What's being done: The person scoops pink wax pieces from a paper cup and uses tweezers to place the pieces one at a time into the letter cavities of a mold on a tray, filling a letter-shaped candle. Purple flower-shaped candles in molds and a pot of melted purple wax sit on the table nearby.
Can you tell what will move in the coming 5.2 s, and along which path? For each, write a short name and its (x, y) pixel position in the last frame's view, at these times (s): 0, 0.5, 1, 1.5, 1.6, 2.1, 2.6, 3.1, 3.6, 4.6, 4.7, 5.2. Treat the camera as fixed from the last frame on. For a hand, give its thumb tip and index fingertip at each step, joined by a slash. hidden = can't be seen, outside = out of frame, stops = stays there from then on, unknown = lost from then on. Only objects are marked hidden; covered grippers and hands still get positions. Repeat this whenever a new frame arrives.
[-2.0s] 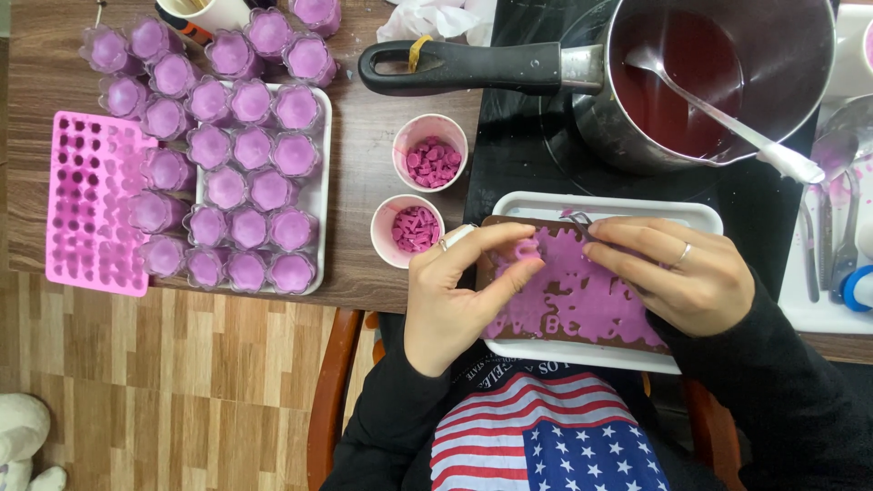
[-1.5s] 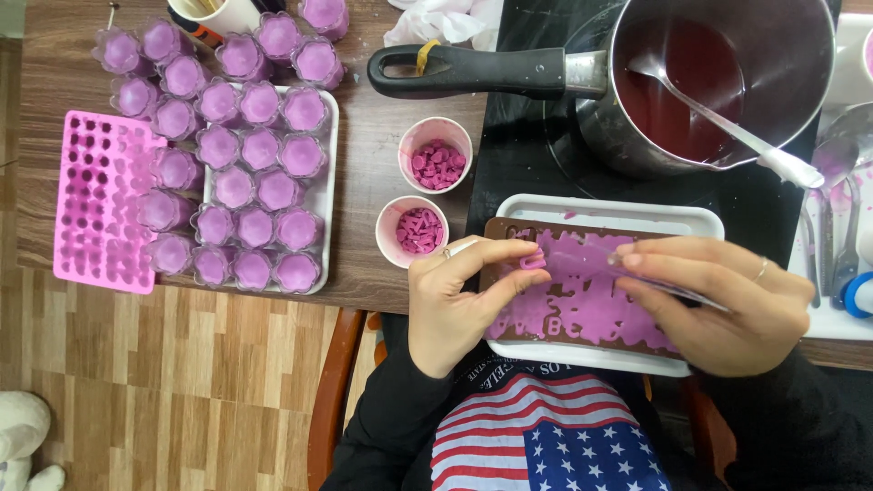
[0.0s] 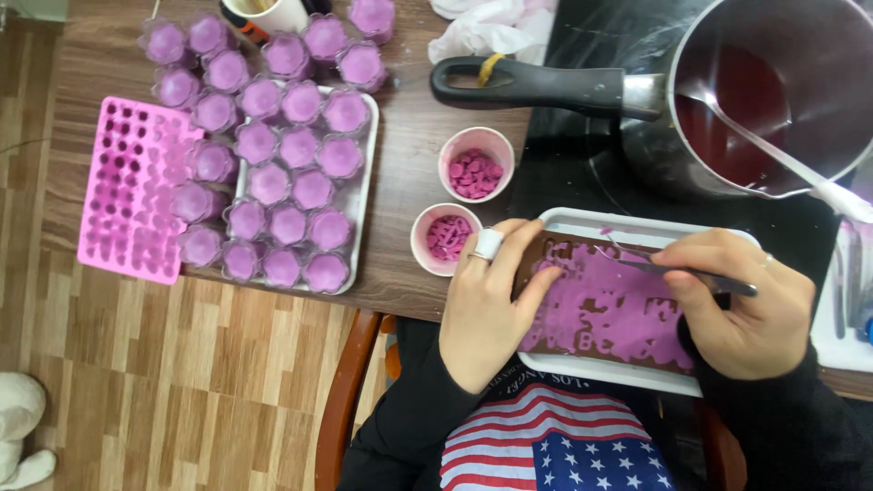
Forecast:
brown silicone letter mold: (607, 303) (610, 301) (609, 301) (632, 302) (633, 302) (638, 298) (644, 298) (646, 297) (640, 296) (629, 294) stops
metal tweezers: (678, 271) (677, 268) (690, 272) (669, 300) (669, 300) (652, 323) (648, 321) (642, 336) (711, 302) (680, 238) stops
left hand: (555, 273)/(538, 223) (561, 264)/(552, 213) (553, 274)/(546, 220) (555, 275)/(529, 218) (555, 275)/(527, 217) (557, 275)/(522, 218) (568, 279)/(516, 212) (566, 282)/(497, 223) (567, 277)/(516, 217) (555, 273)/(522, 225) stops
right hand: (663, 269)/(669, 258) (654, 268)/(654, 248) (670, 275)/(668, 256) (648, 310)/(645, 291) (647, 312)/(644, 293) (634, 336)/(641, 319) (639, 320)/(645, 311) (623, 330)/(634, 324) (697, 300)/(686, 293) (684, 255)/(681, 240) (685, 258)/(683, 243) (607, 303)/(601, 253)

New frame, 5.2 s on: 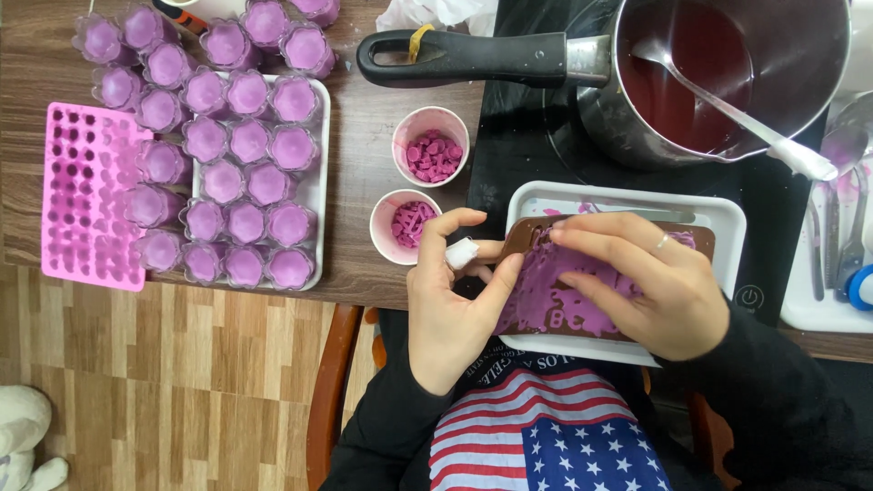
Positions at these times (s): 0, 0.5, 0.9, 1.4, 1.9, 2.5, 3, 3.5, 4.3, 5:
pink wax letter O: hidden hidden hidden hidden hidden (539, 269) (570, 262) (580, 269) (578, 281) (552, 264)
left hand: (514, 261)/(481, 217) (516, 262)/(468, 218) (516, 263)/(472, 225) (518, 263)/(477, 223) (517, 263)/(473, 225) (514, 261)/(471, 225) (507, 251)/(479, 232) (511, 247)/(483, 221) (573, 298)/(578, 262) (555, 282)/(545, 245)
right hand: (571, 286)/(560, 236) (557, 284)/(543, 255) (556, 284)/(538, 255) (566, 295)/(535, 267) (565, 304)/(533, 273) (568, 298)/(549, 269) (577, 278)/(577, 254) (598, 275)/(586, 250) (600, 291)/(594, 264) (607, 259)/(605, 235)

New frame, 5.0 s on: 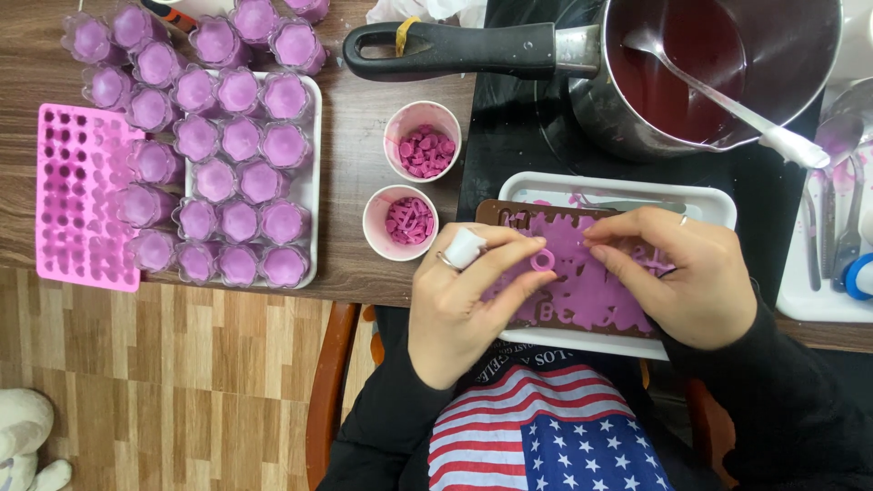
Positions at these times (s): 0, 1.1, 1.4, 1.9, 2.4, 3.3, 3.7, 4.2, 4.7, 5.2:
pink wax letter O: (543, 261) (559, 268) (562, 274) (539, 270) (527, 266) (492, 267) (531, 260) (546, 260) (568, 246) (543, 261)
left hand: (547, 279)/(536, 241) (562, 284)/(557, 248) (570, 295)/(564, 252) (545, 286)/(533, 249) (534, 280)/(521, 246) (491, 285)/(479, 243) (532, 278)/(531, 239) (542, 274)/(542, 240) (540, 267)/(522, 259) (538, 279)/(537, 241)
right hand: (599, 255)/(597, 231) (579, 284)/(565, 259) (582, 277)/(561, 271) (588, 272)/(590, 252) (584, 258)/(573, 234) (517, 278)/(504, 255) (587, 250)/(578, 233) (570, 274)/(559, 256) (581, 265)/(578, 247) (567, 270)/(556, 255)

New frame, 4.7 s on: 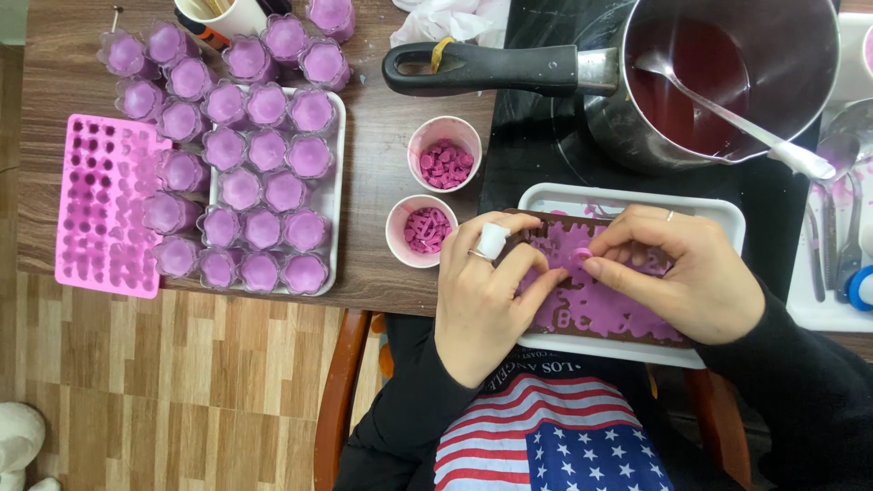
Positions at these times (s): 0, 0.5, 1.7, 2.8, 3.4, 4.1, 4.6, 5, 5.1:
brown silicone letter mold: (603, 280) (603, 280) (587, 283) (589, 287) (585, 289) (585, 287) (587, 285) (596, 279) (597, 279)
pink wax letter O: (582, 256) (560, 270) hidden hidden hidden hidden hidden hidden hidden
angular pink wax letter: hidden hidden hidden hidden hidden (559, 255) (562, 259) (581, 257) (591, 262)
left hand: (556, 275)/(540, 267) (556, 286)/(556, 250) (520, 257)/(494, 215) (554, 249)/(536, 200) (550, 244)/(531, 195) (550, 245)/(518, 193) (550, 241)/(511, 188) (548, 232)/(533, 211) (549, 235)/(539, 223)
right hand: (595, 275)/(592, 258) (582, 280)/(571, 265) (595, 266)/(588, 231) (587, 243)/(573, 218) (590, 252)/(577, 229) (581, 275)/(576, 246) (586, 274)/(577, 251) (600, 275)/(596, 253) (607, 279)/(609, 260)

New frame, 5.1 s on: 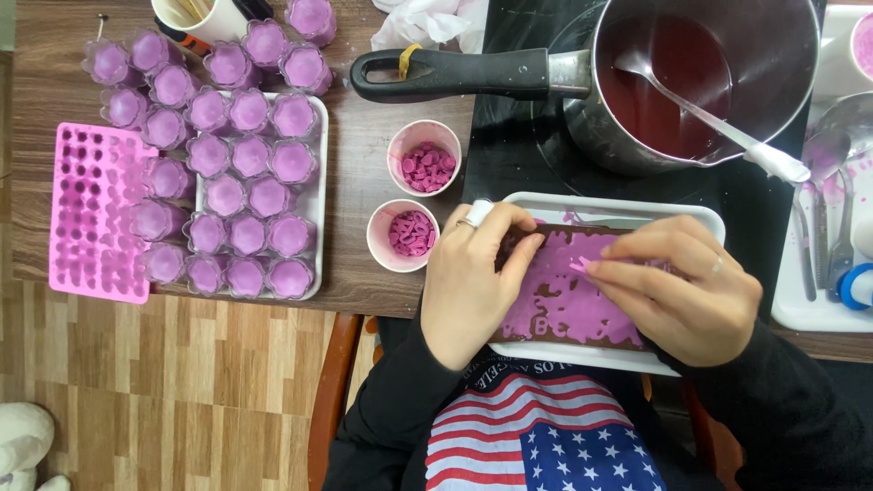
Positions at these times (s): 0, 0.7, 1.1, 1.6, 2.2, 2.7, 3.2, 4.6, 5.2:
metal tweezers: (614, 221) (614, 221) (614, 221) (614, 221) (614, 221) (604, 220) (651, 263) (695, 306) (674, 324)
angular pink wax letter: (581, 266) (597, 289) (589, 280) (580, 293) (562, 280) (553, 261) (540, 271) (554, 290) (575, 299)
left hand: (537, 239)/(527, 228) (568, 293)/(559, 264) (564, 301)/(557, 265) (566, 307)/(575, 290) (558, 298)/(562, 276) (554, 275)/(553, 253) (543, 286)/(537, 264) (553, 309)/(548, 289) (575, 318)/(568, 297)
right hand: (598, 283)/(599, 264) (615, 309)/(602, 298) (602, 303)/(591, 295) (600, 316)/(581, 304) (612, 249)/(618, 237) (592, 228)/(592, 212) (630, 258)/(638, 246) (700, 272)/(681, 257) (675, 283)/(676, 263)

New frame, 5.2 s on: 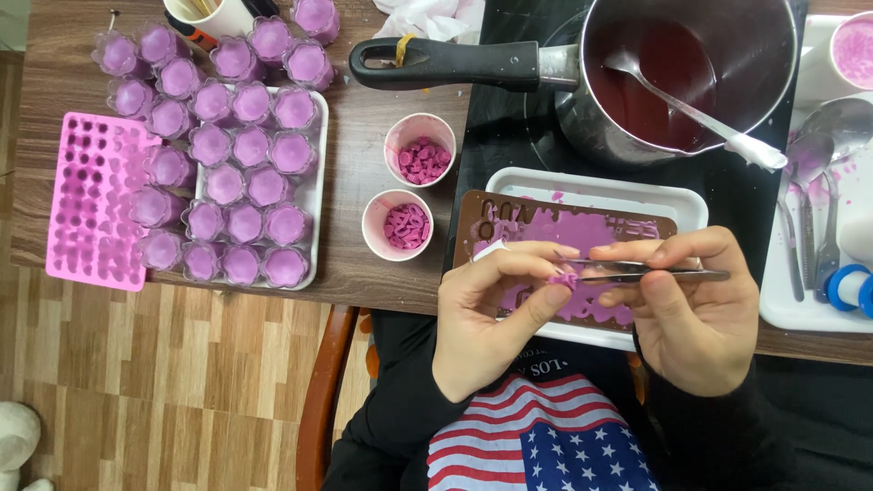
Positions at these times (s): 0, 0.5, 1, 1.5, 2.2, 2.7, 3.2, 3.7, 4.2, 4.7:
metal tweezers: (644, 270) (693, 263) (667, 260) (699, 224) (671, 274) (633, 273) (628, 270) (625, 270) (615, 267) (643, 261)
right hand: (659, 270)/(659, 251) (684, 278)/(703, 263) (679, 266)/(672, 249) (690, 223)/(700, 222) (665, 280)/(672, 276) (634, 280)/(640, 271) (629, 274)/(629, 267) (629, 274)/(629, 264) (624, 270)/(622, 255) (642, 267)/(642, 254)

